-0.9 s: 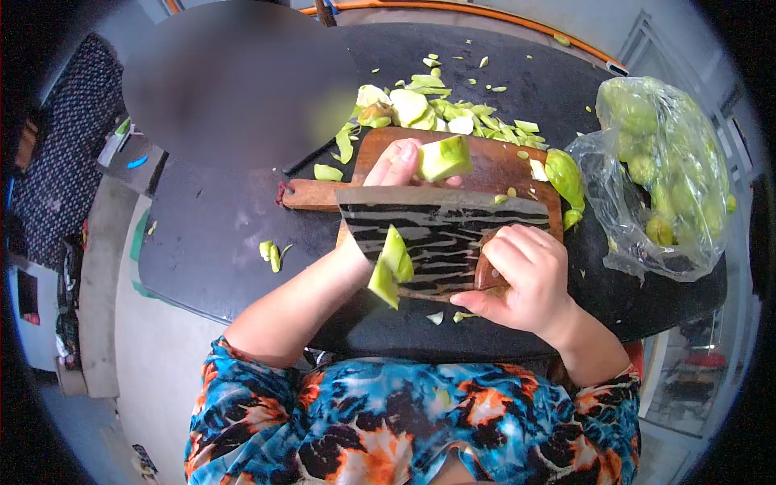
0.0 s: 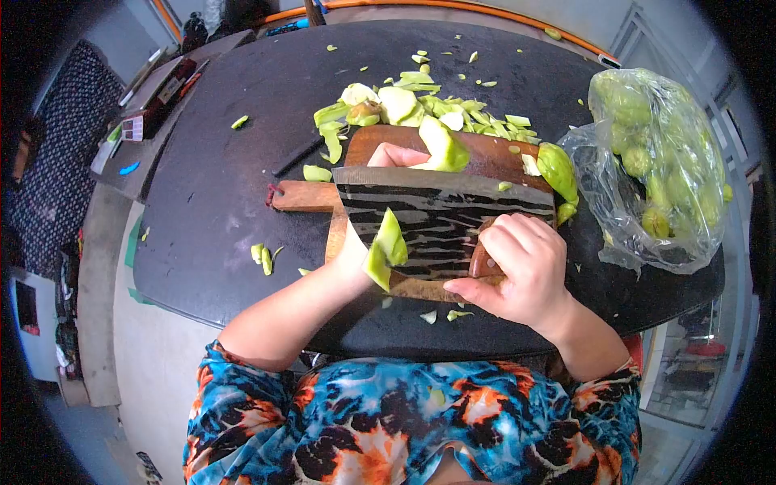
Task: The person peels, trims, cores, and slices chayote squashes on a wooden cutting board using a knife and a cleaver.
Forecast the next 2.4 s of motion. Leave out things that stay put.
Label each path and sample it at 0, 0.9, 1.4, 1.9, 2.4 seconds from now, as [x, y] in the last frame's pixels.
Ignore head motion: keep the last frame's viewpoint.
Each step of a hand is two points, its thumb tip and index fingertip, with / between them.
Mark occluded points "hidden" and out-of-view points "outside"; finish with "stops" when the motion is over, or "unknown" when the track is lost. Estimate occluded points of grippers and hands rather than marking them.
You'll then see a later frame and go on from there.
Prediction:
striped cleaver with wooden handle: [444, 230] [459, 205] [481, 178] [434, 249] [430, 254]
green chayote wedge: [443, 145] [426, 136] [408, 161] [443, 165] [437, 168]
long green chayote peel: [386, 249] [398, 225] [454, 201] [380, 284] [378, 293]
small green chayote peel: hidden [447, 148] [508, 156] [446, 215] [443, 221]
left hand: [428, 173]/[422, 166] [435, 209]/[427, 170] [442, 196]/[423, 142] [450, 206]/[451, 162] [448, 212]/[449, 165]
right hand: [447, 288]/[493, 264] [455, 267]/[503, 253] [490, 260]/[537, 241] [448, 309]/[499, 269] [446, 313]/[493, 277]

